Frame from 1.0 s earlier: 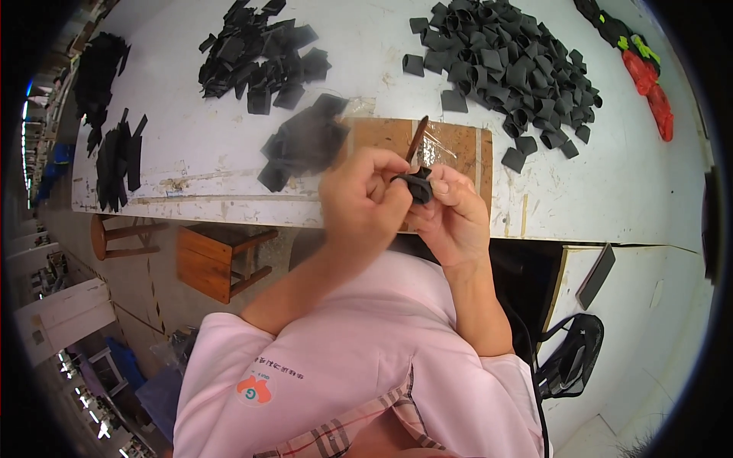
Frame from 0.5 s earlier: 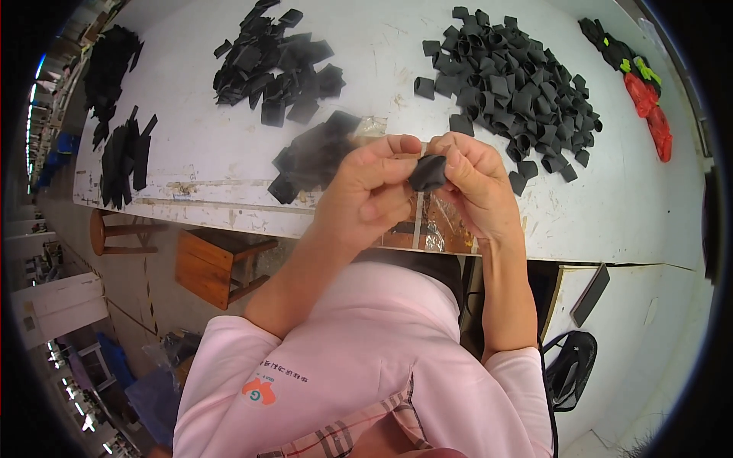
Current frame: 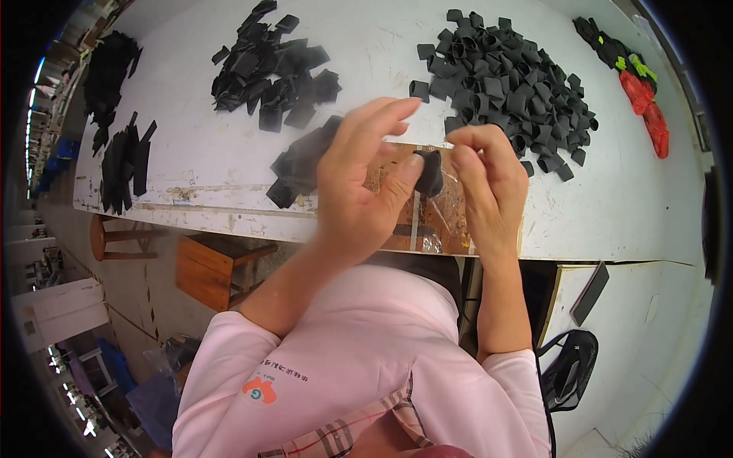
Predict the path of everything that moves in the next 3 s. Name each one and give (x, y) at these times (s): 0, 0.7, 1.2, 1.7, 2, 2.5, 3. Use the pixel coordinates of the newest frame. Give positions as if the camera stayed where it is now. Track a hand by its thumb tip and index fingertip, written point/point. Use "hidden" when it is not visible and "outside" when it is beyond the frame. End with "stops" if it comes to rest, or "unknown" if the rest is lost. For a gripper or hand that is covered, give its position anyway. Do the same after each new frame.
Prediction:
small black fabric sleeve: (428, 173) (418, 165) (421, 164) (423, 151) (433, 144) (438, 164) (420, 195)
left hand: (410, 149)/(408, 107) (381, 155)/(392, 143) (407, 159)/(409, 150) (415, 164)/(409, 172) (426, 167)/(424, 156) (416, 180)/(412, 174) (409, 201)/(404, 197)
right hand: (444, 153)/(449, 151) (432, 171)/(439, 167) (432, 168)/(436, 162) (440, 165)/(445, 164) (452, 155)/(460, 169) (453, 191)/(447, 204) (436, 210)/(433, 205)

